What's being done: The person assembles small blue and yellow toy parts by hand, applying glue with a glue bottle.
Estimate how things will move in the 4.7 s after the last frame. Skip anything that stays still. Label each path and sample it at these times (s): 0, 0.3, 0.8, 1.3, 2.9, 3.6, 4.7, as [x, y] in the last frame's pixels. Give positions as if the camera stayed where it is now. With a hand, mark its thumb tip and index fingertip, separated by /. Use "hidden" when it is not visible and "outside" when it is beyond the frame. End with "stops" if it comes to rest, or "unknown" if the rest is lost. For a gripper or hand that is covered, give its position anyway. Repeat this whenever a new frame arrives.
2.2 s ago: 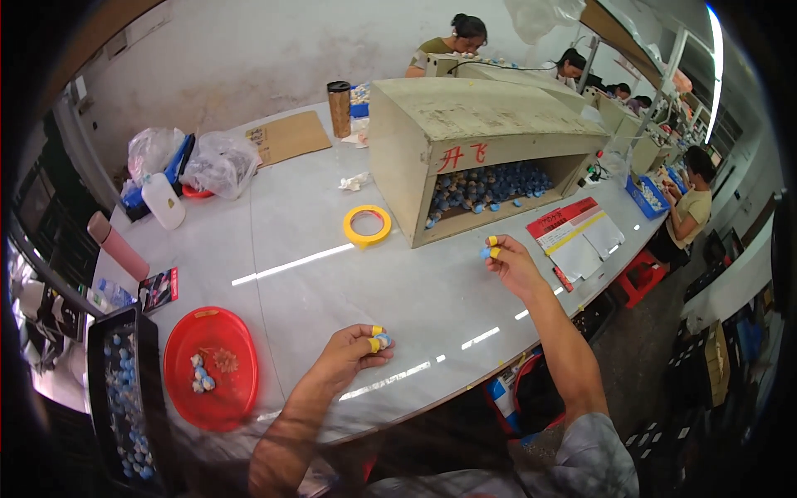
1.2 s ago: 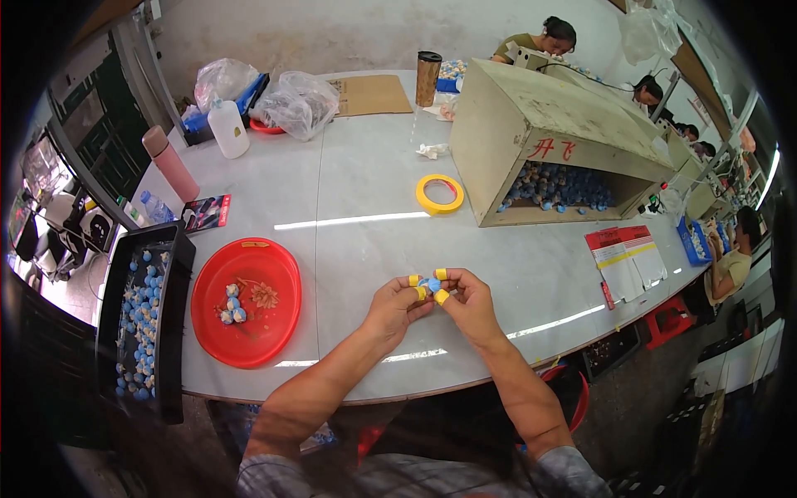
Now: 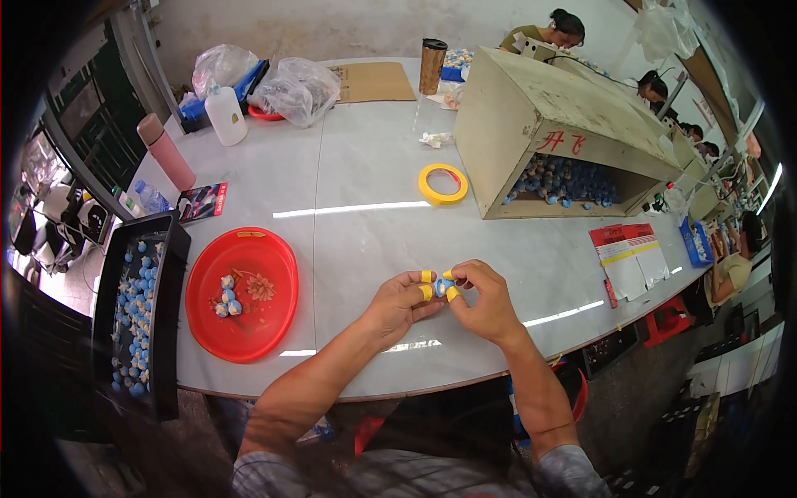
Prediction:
right hand: [456, 290]/[456, 274] [457, 292]/[456, 276] [458, 294]/[457, 277] [460, 295]/[459, 275] [443, 283]/[441, 290] [432, 273]/[439, 286] [438, 272]/[441, 289]

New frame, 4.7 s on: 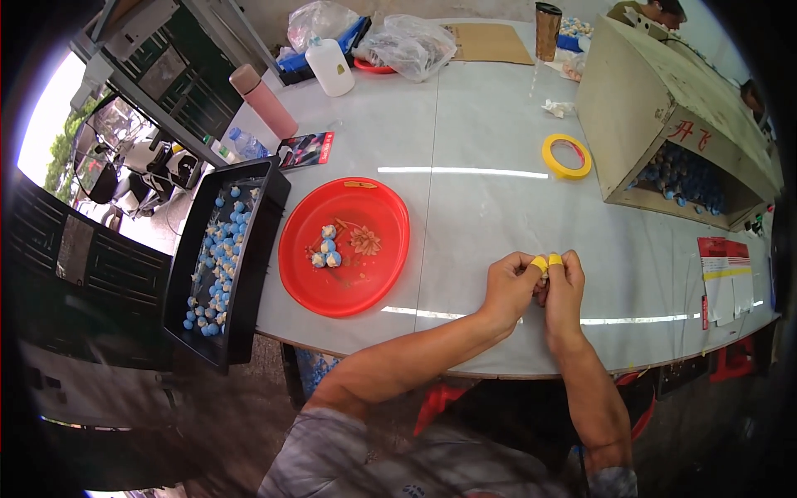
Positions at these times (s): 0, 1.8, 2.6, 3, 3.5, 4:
blue and white toy head: [545, 275] [535, 249] [545, 266] stops
small blue toy cap piece: hidden [537, 247] [545, 265] stops
left hand: [543, 259]/[545, 265] [534, 243]/[535, 242] [541, 265]/[540, 261] stops
right hand: [555, 251]/[555, 270] [549, 248]/[547, 247] [557, 262]/[550, 257] [552, 271]/[547, 265] stops

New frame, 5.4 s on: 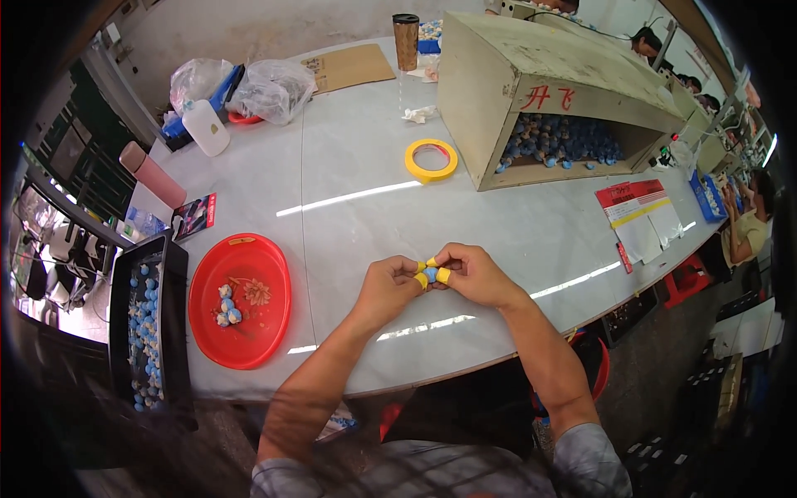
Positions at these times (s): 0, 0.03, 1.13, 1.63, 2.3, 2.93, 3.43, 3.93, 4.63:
blue and white toy head: [431, 274] [431, 274] [431, 271] [430, 272] [427, 259] [416, 257] [247, 265] [216, 302] [216, 302]
small blue toy cap piece: [431, 274] [431, 274] [431, 269] [430, 271] [427, 258] [416, 254] [246, 264] [216, 302] [216, 302]
left hand: [422, 280]/[423, 271] [423, 280]/[423, 271] [425, 274]/[425, 268] [427, 277]/[427, 270] [416, 258]/[418, 253] [421, 260]/[418, 255] [253, 264]/[238, 264] [297, 253]/[279, 233] [423, 265]/[415, 245]
right hand: [440, 272]/[434, 267] [440, 273]/[435, 267] [442, 268]/[432, 263] [438, 271]/[430, 267] [437, 256]/[432, 253] [444, 247]/[436, 245] [436, 246]/[430, 241] [465, 261]/[460, 249] [620, 255]/[627, 252]

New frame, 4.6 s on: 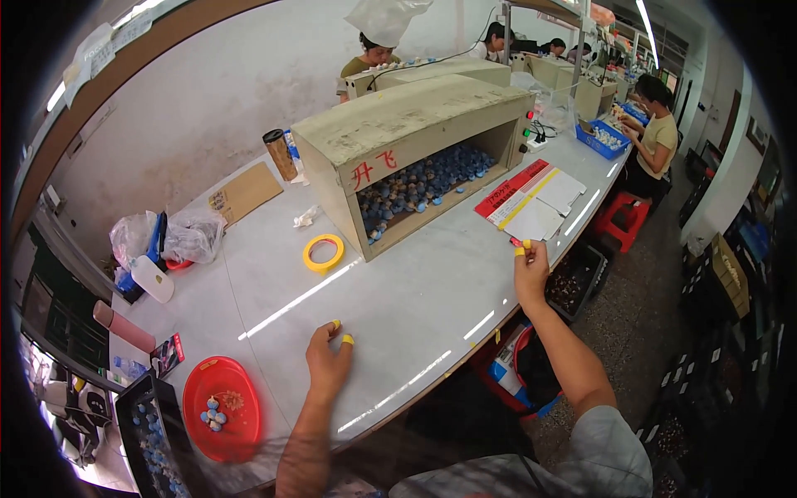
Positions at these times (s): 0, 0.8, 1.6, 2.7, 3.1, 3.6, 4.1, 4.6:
blue and white toy head: hidden [426, 214] [359, 340] [363, 349] [367, 353] stops
translucent glue bottle: hidden hidden hidden [509, 265] [401, 344] [405, 356] [401, 362] [395, 370]
left hand: [347, 340]/[335, 327] [350, 342]/[340, 330] [355, 339]/[360, 331] [360, 351]/[362, 341] [365, 355]/[367, 347] [373, 364]/[376, 352] stops
right hand: [518, 250]/[524, 243] [424, 220]/[430, 208] [377, 347]/[372, 335] [496, 269]/[502, 257] [398, 355]/[393, 332] [396, 356]/[395, 344] [391, 363]/[391, 350] [386, 369]/[387, 358]

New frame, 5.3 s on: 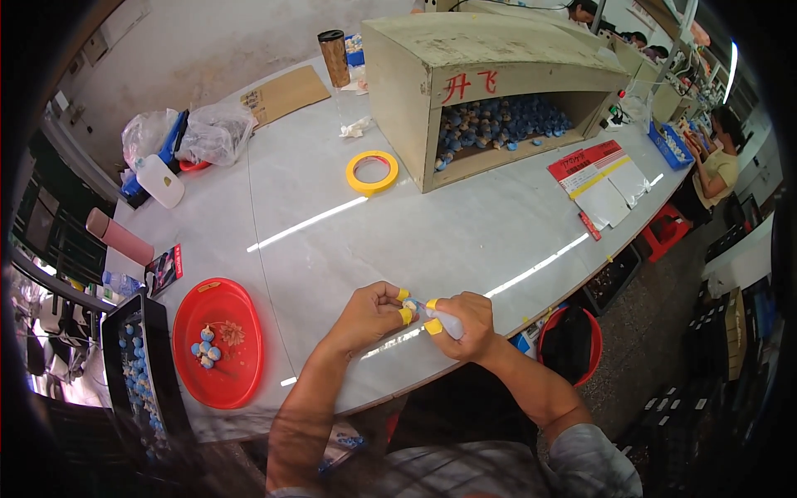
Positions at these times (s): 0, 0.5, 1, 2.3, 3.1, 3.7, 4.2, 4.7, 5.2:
blue and white toy head: [411, 306] [408, 302] [409, 304] [394, 292] [396, 299] [380, 266] [387, 264] [387, 267] [393, 269]
translucent glue bottle: [446, 321] [451, 320] [455, 319] [610, 230] hidden hidden hidden hidden hidden
left hand: [411, 313]/[409, 298] [408, 309]/[408, 294] [407, 310]/[410, 294] [394, 298]/[396, 283] [400, 304]/[396, 289] [383, 266]/[377, 260] [378, 266]/[381, 262] [377, 267]/[384, 260] [386, 271]/[390, 263]
right hand: [433, 319]/[439, 307] [436, 318]/[442, 305] [439, 316]/[444, 301] [607, 234]/[621, 229] [544, 147]/[543, 135] [394, 264]/[389, 253] [397, 265]/[391, 254] [401, 264]/[397, 249] [408, 270]/[395, 254]

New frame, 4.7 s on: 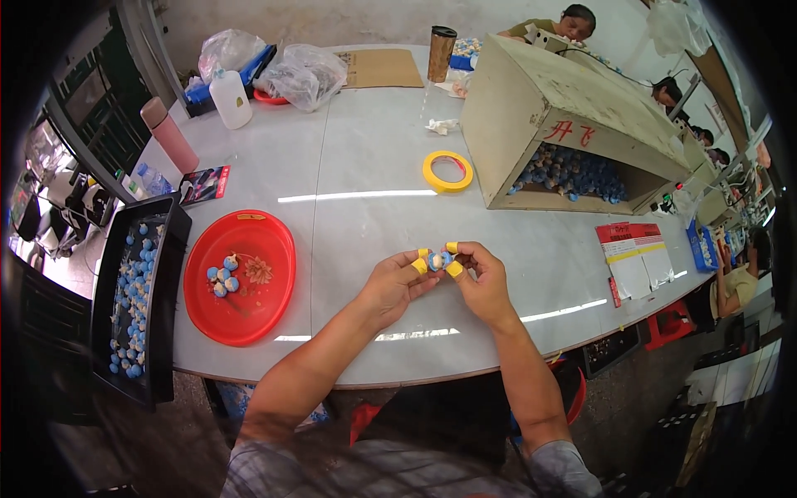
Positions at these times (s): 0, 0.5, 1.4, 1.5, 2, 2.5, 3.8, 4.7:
left hand: [427, 258]/[433, 254] [433, 265]/[438, 259] [434, 265]/[441, 261] [434, 265]/[441, 261] [434, 263]/[440, 262] [425, 260]/[431, 268] [419, 264]/[422, 272] [421, 265]/[423, 273]
right hand: [450, 264]/[451, 249] [455, 271]/[451, 253] [458, 271]/[449, 248] [459, 271]/[449, 248] [455, 268]/[448, 250] [431, 272]/[438, 272] stops

